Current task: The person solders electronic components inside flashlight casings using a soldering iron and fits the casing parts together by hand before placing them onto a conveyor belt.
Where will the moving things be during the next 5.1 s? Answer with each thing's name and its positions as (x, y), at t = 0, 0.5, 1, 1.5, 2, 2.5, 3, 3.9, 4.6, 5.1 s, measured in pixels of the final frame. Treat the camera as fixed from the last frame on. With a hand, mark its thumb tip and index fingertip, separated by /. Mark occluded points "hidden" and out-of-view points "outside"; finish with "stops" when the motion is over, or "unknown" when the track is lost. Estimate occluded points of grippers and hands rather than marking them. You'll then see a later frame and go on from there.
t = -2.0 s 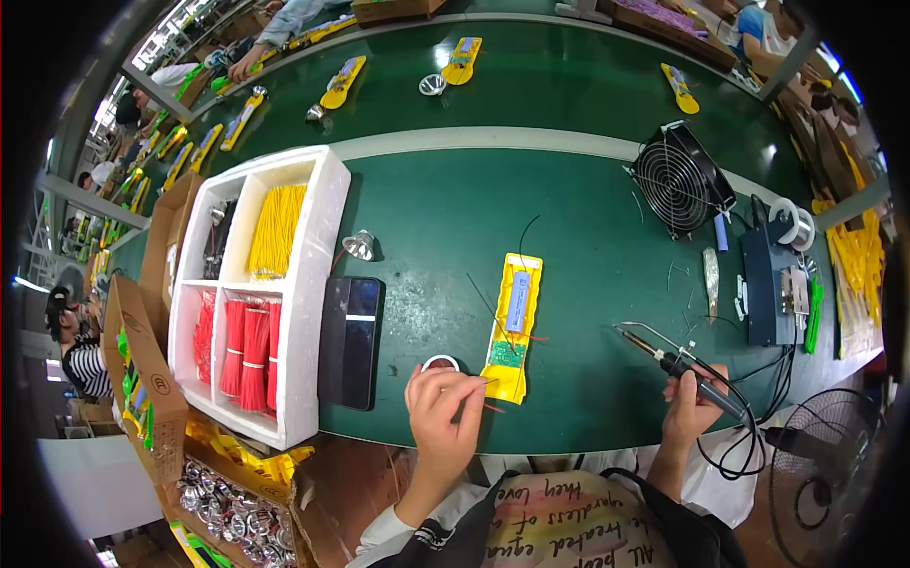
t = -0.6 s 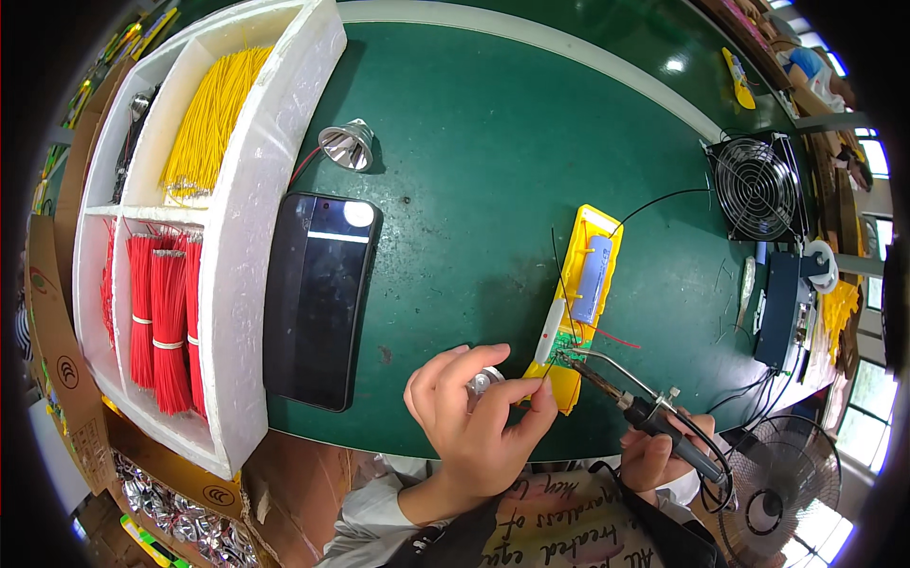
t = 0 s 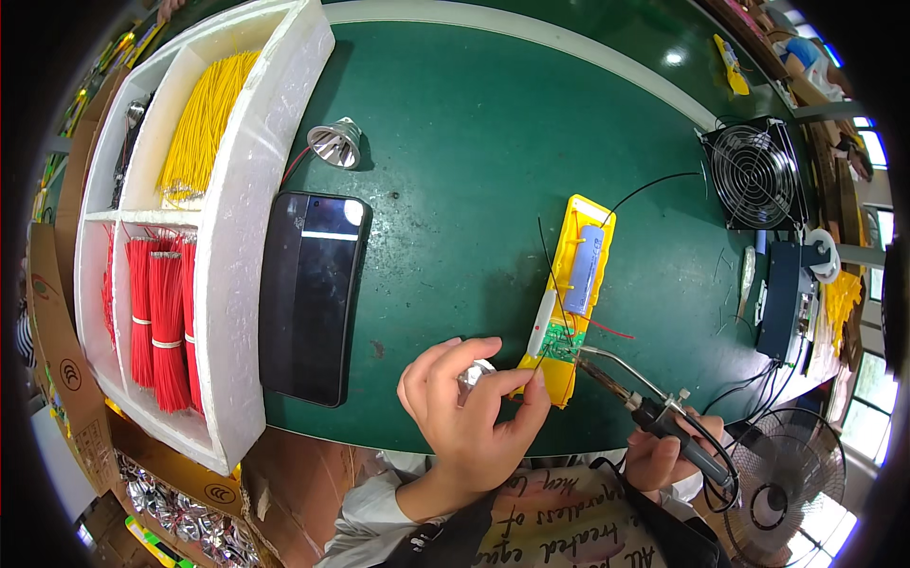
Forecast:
soldering iron: (665, 425) (712, 410) (707, 412) (662, 421) (660, 418) (660, 419) (661, 421) (662, 414) (660, 406) (689, 416)
silver reflector with wires: (476, 376) (467, 387) (466, 396) (476, 391) (480, 388) (483, 388) hidden hidden hidden hidden
right hand: (668, 446)/(682, 413) (716, 407)/(721, 403) (716, 411)/(717, 406) (661, 434)/(678, 413) (660, 432)/(676, 409) (660, 433)/(676, 410) (658, 435)/(682, 416) (657, 420)/(673, 406) (655, 408)/(670, 397) (692, 420)/(702, 406)

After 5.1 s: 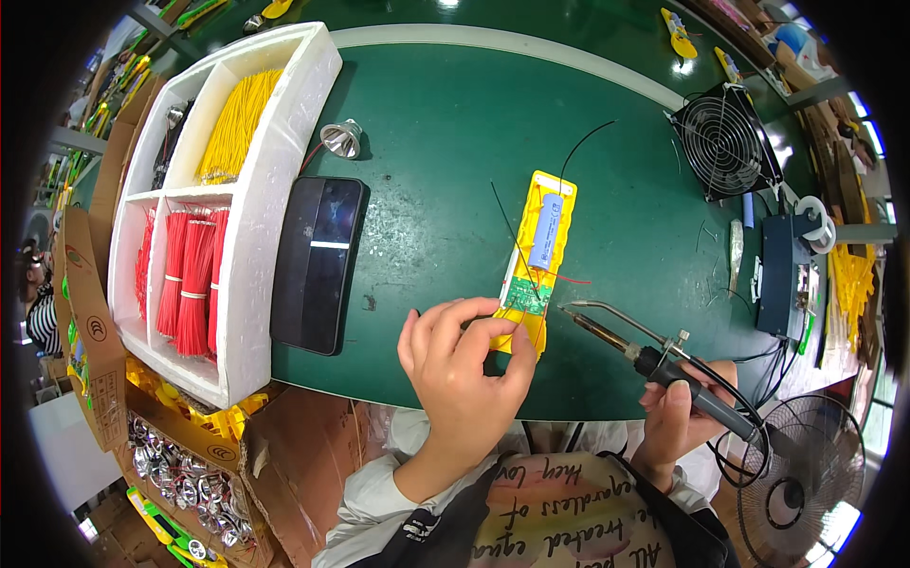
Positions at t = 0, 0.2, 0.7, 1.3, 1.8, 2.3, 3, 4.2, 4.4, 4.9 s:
soldering iron: (674, 378) (678, 380) (697, 386) (703, 364) (704, 355) (715, 354) (719, 336) (712, 357) (712, 362) (717, 375)
yellow flashlight casing with battery: (536, 260) (536, 260) (535, 263) outside outside stops
yellow flashlight casing with battery: (678, 33) (678, 33) (678, 33) (678, 33) (675, 18) (615, 31) (553, 279) stops
silver reflector with wires: (341, 138) (341, 138) (341, 138) (341, 138) (341, 138) (340, 144) (338, 152) (409, 320) (440, 354) (453, 349)
left hand: (512, 332)/(507, 333) (510, 330)/(504, 328) (506, 333)/(490, 319) (479, 16)/(456, 9) (665, 43)/(642, 33) (587, 75)/(576, 67) (373, 150)/(321, 142) (429, 293)/(426, 280) (455, 326)/(454, 328) (502, 349)/(495, 349)
right hand: (676, 379)/(689, 369) (677, 382)/(692, 370) (696, 385)/(705, 376) (698, 356)/(703, 355) (706, 355)/(702, 352) (715, 347)/(712, 347) (727, 336)/(723, 334) (718, 354)/(719, 350) (716, 354)/(718, 353) (722, 374)/(723, 367)

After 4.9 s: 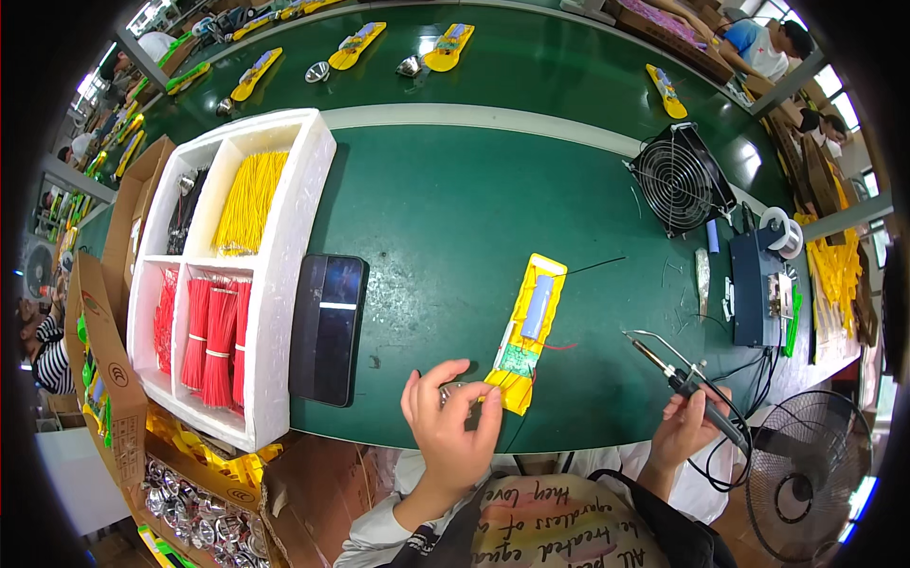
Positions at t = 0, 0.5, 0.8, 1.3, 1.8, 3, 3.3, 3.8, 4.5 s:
soldering iron: (695, 393) (630, 418) (626, 408) (621, 407) (622, 407) (619, 406) (620, 406) (623, 413) (671, 416)
right hand: (699, 392)/(700, 385) (628, 422)/(647, 408) (623, 411)/(639, 399) (621, 405)/(633, 394) (620, 406)/(632, 393) (615, 408)/(631, 396) (616, 409)/(632, 397) (623, 416)/(638, 403) (673, 414)/(678, 407)

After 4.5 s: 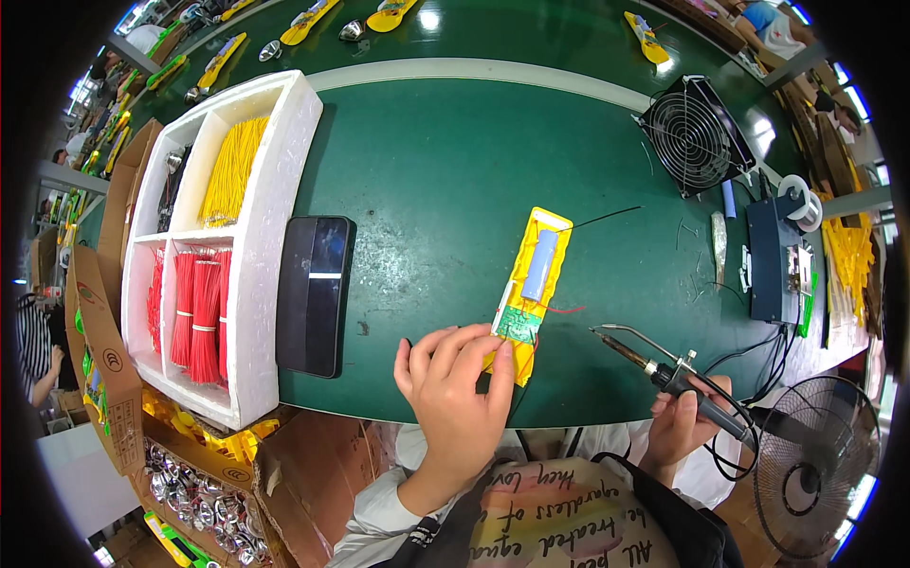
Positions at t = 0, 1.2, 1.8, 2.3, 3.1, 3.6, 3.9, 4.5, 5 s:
soldering iron: (685, 392) (679, 404) (636, 392) (634, 394) (641, 399) (646, 403) (668, 404) (690, 403) (703, 367)
yellow flashlight casing with battery: (529, 291) (529, 291) (529, 291) (529, 291) (529, 291) (529, 291) (529, 291) (528, 306) (446, 25)
left hand: (498, 352)/(493, 351) (501, 374)/(498, 369) (506, 375)/(500, 373) (506, 374)/(503, 374) (505, 373)/(502, 375) (505, 372)/(502, 374) (507, 372)/(502, 372) (518, 369)/(492, 343) (438, 55)/(414, 40)
right hand: (688, 391)/(693, 382) (678, 408)/(689, 393) (633, 394)/(651, 381) (632, 395)/(649, 382) unknown

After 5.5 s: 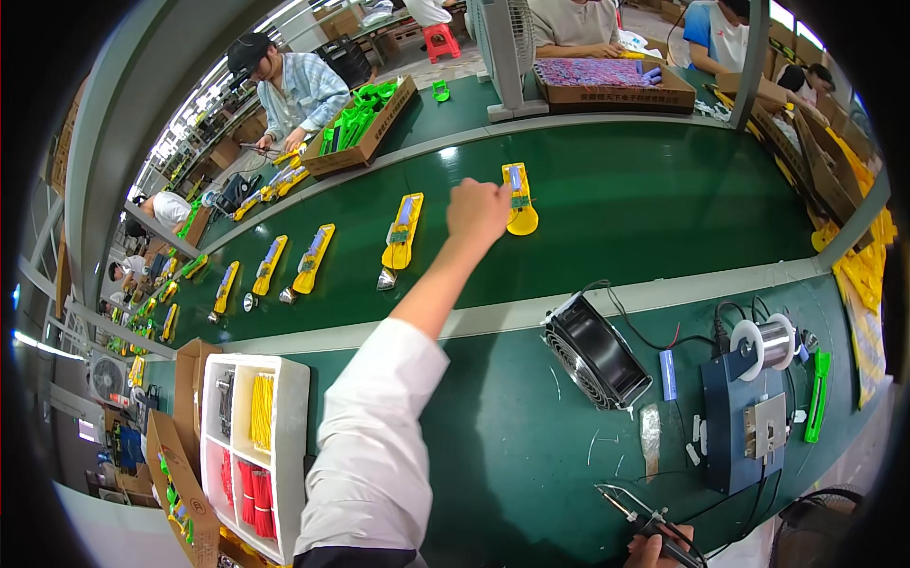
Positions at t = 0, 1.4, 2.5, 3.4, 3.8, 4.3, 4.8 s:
soldering iron: (657, 531) (665, 463) (660, 503) (668, 511) (665, 522) (610, 528) (609, 536)
silver reflector with wires: hidden hidden outside (354, 414) stops
silver reflector with wires: hidden hidden outside (350, 432) stops
silver reflector with white rim: hidden hidden outside (342, 465) stops
silver reflector with wires: hidden hidden outside (340, 469) (333, 480) (364, 502) (364, 502)
silver reflector with wires: hidden hidden outside (339, 470) (330, 480) (388, 522) (388, 541)
left hand: (506, 193)/(490, 197) (399, 555)/(381, 549) outside (368, 470)/(345, 441) (349, 492)/(339, 484) (411, 531)/(416, 518) (413, 533)/(409, 530)
right hand: (651, 535)/(658, 520) (679, 492)/(678, 487) (661, 505)/(665, 502) (678, 516)/(679, 508) (674, 526)/(677, 516) (607, 522)/(615, 518) (608, 529)/(613, 524)

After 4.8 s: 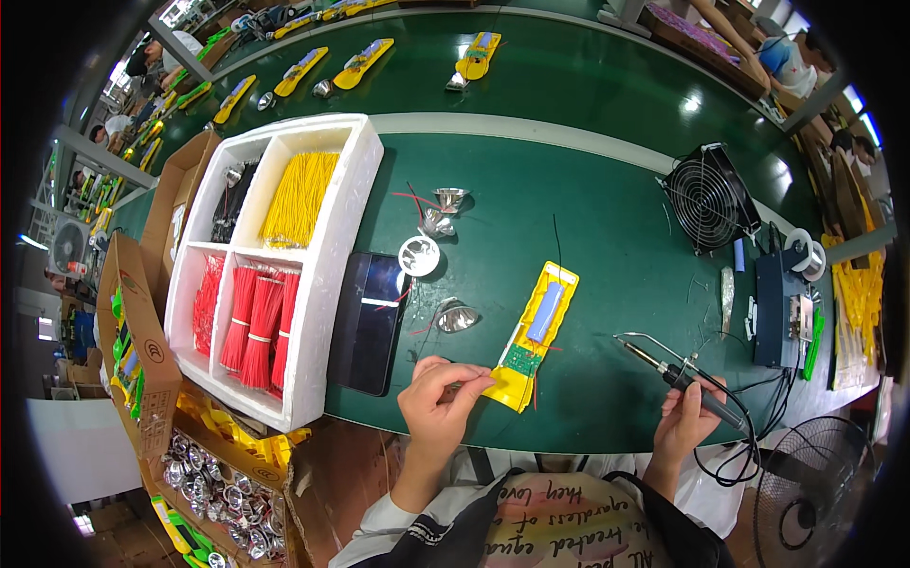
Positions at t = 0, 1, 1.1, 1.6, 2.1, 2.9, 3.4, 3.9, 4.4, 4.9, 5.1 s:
soldering iron: (694, 389) (620, 424) (616, 422) (617, 420) (618, 420) (631, 430) (689, 409) (694, 409) (690, 422) (630, 434) (627, 430)
silver reflector with wires: (448, 390) hidden hidden hidden hidden hidden (483, 409) (462, 412) (467, 410) hidden hidden
left hand: (485, 378)/(483, 372) (513, 387)/(504, 383) (512, 388)/(503, 384) (510, 389)/(504, 384) (513, 387)/(503, 384) (512, 386)/(503, 382) (502, 384)/(499, 379) (470, 381)/(460, 378) (487, 392)/(481, 385) (507, 398)/(503, 395) (516, 402)/(508, 398)
right hand: (694, 380)/(696, 377) (610, 434)/(634, 416) (610, 431)/(630, 415) (609, 430)/(629, 414) (609, 430)/(633, 415) (626, 445)/(648, 426) (689, 406)/(698, 404) (694, 408)/(703, 403) (693, 423)/(701, 416) (624, 444)/(646, 426) (621, 439)/(643, 423)

